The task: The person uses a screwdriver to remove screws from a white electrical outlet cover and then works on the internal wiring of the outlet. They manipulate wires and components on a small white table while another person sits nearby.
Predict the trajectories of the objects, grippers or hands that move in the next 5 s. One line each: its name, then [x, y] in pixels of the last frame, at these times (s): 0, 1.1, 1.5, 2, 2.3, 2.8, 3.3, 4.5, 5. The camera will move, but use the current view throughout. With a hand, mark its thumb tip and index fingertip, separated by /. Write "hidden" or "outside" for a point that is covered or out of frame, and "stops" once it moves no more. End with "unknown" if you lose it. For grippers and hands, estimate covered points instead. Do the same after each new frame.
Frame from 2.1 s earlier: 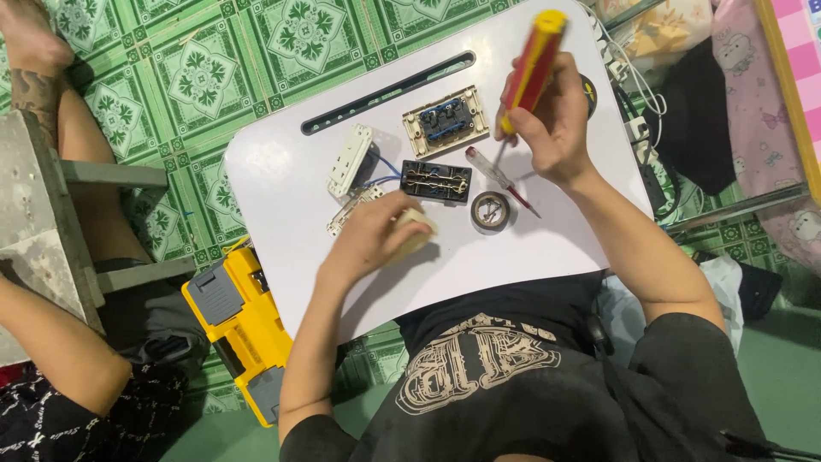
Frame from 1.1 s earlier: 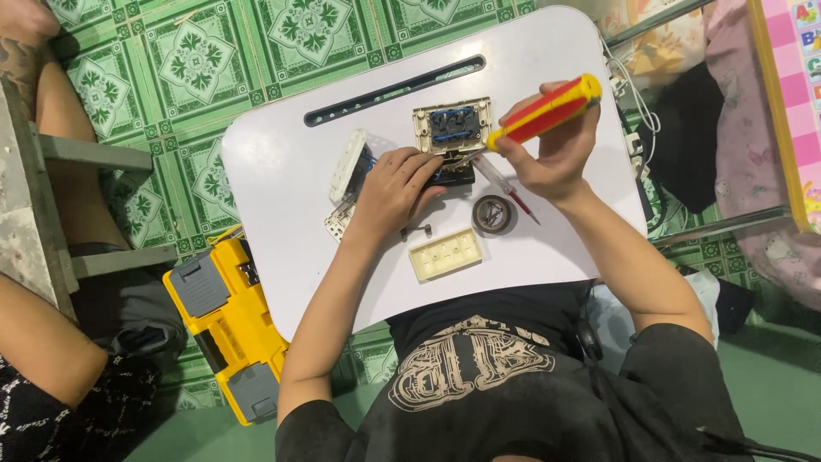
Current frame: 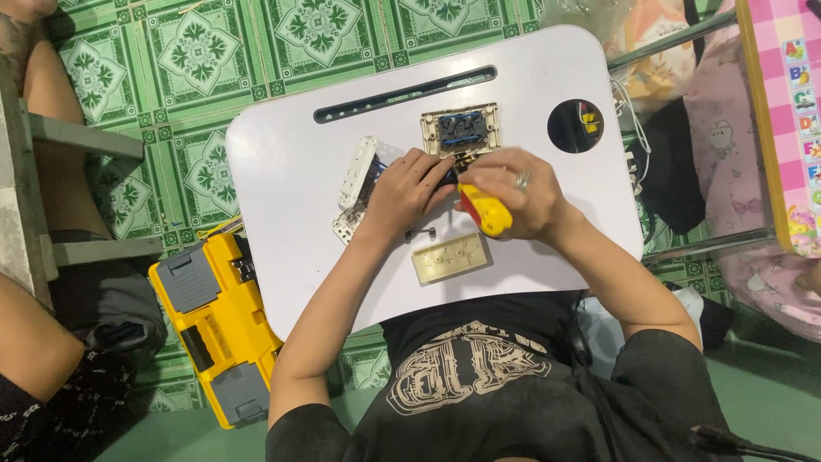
red and yellow screwdriver: [481, 208] [489, 173] [496, 177] [487, 170] [476, 163] [485, 144] [481, 146] [486, 138] [491, 137]
black socket module with brass contacts: [448, 172] [441, 188] [444, 185] stops
right hand: [455, 211]/[474, 187] [482, 193]/[482, 205] [472, 202]/[491, 192] [457, 181]/[453, 146] [455, 171]/[451, 140] [457, 165]/[463, 149] [455, 161]/[458, 143] [456, 156]/[462, 146] [462, 160]/[467, 149]

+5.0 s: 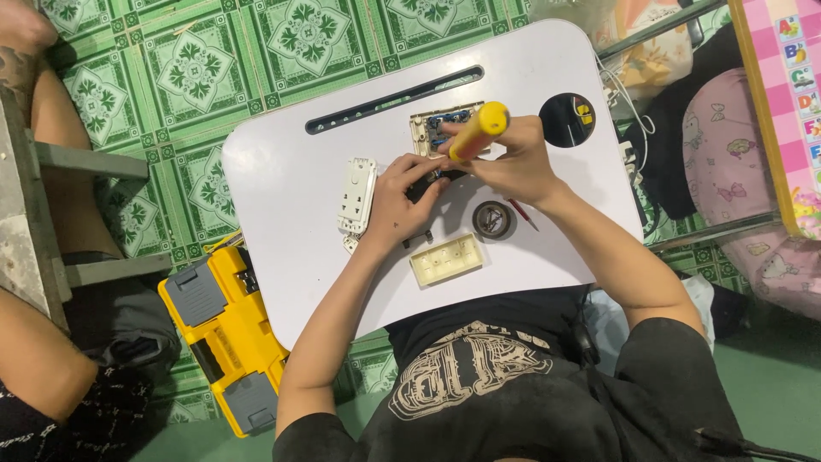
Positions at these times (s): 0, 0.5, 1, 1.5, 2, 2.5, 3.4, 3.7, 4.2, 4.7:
red and yellow screwdriver: [472, 137] [464, 141] [473, 153] [519, 145] [486, 158] [452, 188] [472, 146] [476, 162] [468, 152] [448, 140]
black socket module with brass contacts: [427, 184] [428, 182] [429, 181] [445, 179] [432, 182] [428, 183] [431, 179] stops
right hand: [446, 162]/[449, 151] [443, 161]/[436, 150] [447, 166]/[447, 163] [467, 162]/[451, 122] [460, 174]/[441, 149] [444, 182]/[434, 146] [440, 166]/[442, 148] [449, 167]/[438, 145] [443, 166]/[448, 159] [446, 157]/[446, 147]

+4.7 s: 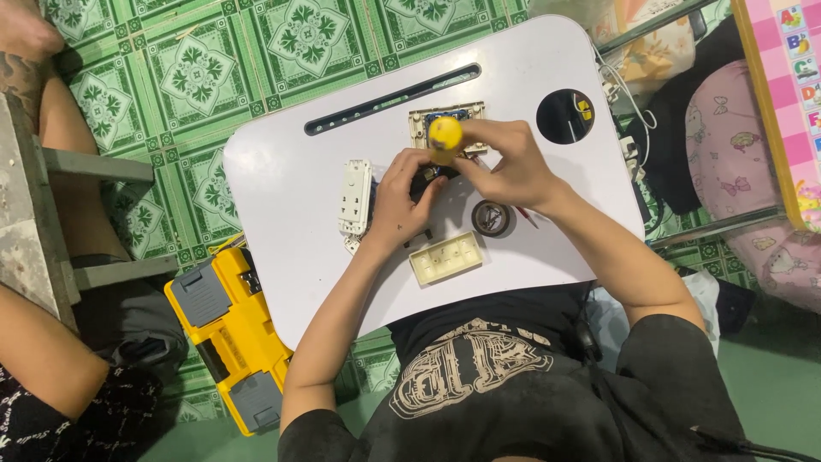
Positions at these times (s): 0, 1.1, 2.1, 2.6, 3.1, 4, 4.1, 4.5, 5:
red and yellow screwdriver: [444, 139] [450, 172] [495, 123] [507, 100] [494, 64] [532, 109] [532, 114] [529, 149] [562, 162]
black socket module with brass contacts: [430, 176] [427, 179] [445, 179] [445, 175] [442, 175] [437, 174] [438, 175] [437, 178] [443, 160]
left hand: [444, 175]/[441, 162] [441, 182]/[440, 165] [447, 193]/[444, 182] [450, 189]/[448, 182] [450, 190]/[446, 181] [449, 193]/[444, 176] [447, 193]/[442, 175] [449, 194]/[443, 178] [451, 181]/[446, 170]
right hand: [442, 156]/[442, 146] [435, 173]/[426, 165] [457, 144]/[463, 130] [461, 133]/[473, 79] [488, 98]/[489, 73] [540, 143]/[534, 110] [540, 145]/[537, 112] [542, 181]/[541, 136] [569, 197]/[570, 153]

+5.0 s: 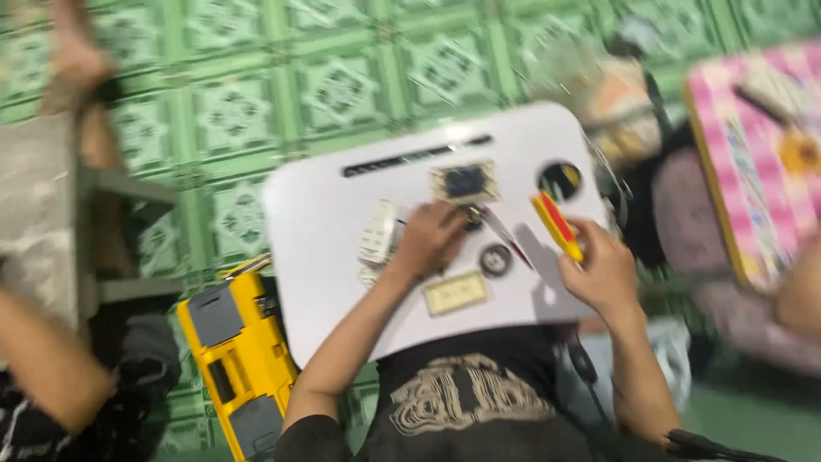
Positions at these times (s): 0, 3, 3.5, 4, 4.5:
left hand: [467, 236]/[464, 226] [487, 267]/[485, 266] [455, 224]/[455, 213] [465, 232]/[463, 216] [458, 227]/[458, 208]
right hand: [565, 259]/[567, 224] [604, 379]/[585, 406] [527, 199]/[515, 204] [494, 216]/[506, 211] [513, 191]/[517, 195]

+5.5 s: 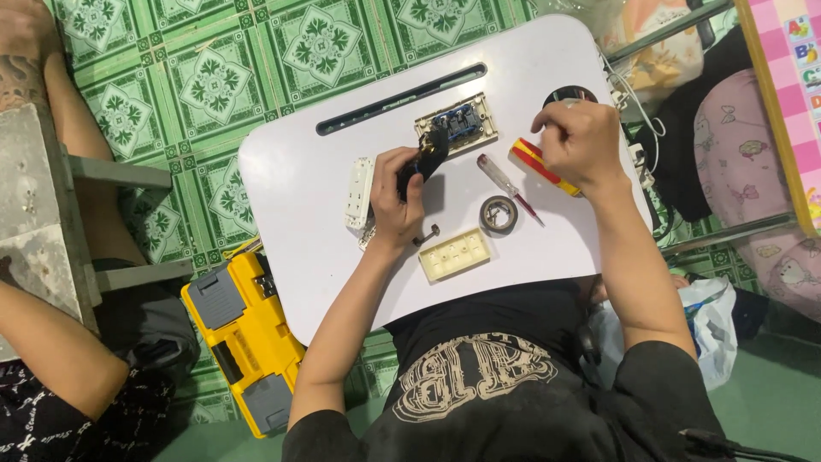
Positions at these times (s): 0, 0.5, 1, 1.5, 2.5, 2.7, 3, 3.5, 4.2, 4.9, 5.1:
black socket module with brass contacts: [423, 160] [436, 168] [441, 176] [441, 178] [446, 178] stops
clear tester screwdriver with red shaft: [508, 187] [479, 173] [534, 138] [508, 134] [505, 143] [498, 151] [494, 150] [495, 132] [498, 135] [486, 124] [491, 121]
left hand: [416, 175]/[416, 153] [436, 178]/[430, 155] [454, 191]/[441, 168] [454, 193]/[445, 177] [459, 188]/[444, 168] [460, 189]/[446, 169] [459, 189]/[449, 173] [460, 191]/[450, 177] stops
right hand: [552, 130]/[537, 135] [473, 174]/[496, 169] [553, 121]/[541, 117] [507, 132]/[524, 80] [495, 153]/[529, 103] [489, 158]/[514, 118] [484, 159]/[509, 120] [488, 136]/[509, 99] [494, 139]/[510, 105] [475, 134]/[486, 100] [479, 129]/[488, 93]

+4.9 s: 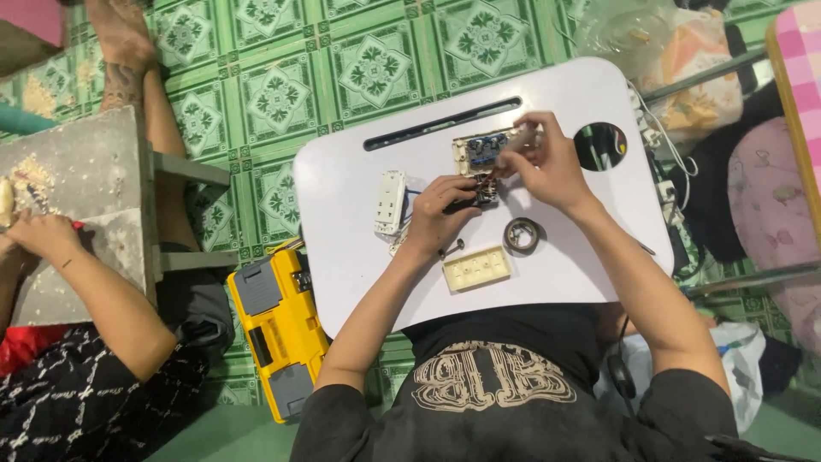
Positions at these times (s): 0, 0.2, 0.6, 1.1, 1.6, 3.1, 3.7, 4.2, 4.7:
clear tester screwdriver with red shaft: [513, 148] [519, 145] [504, 168] [519, 147] [526, 151] [509, 157] [508, 159] [511, 150] [521, 145]
right hand: [502, 155]/[514, 127] [507, 152]/[518, 121] [499, 177]/[500, 145] [507, 150]/[517, 117] [515, 152]/[532, 121] [501, 161]/[511, 120] [499, 166]/[509, 126] [505, 154]/[517, 105] [513, 146]/[529, 103]

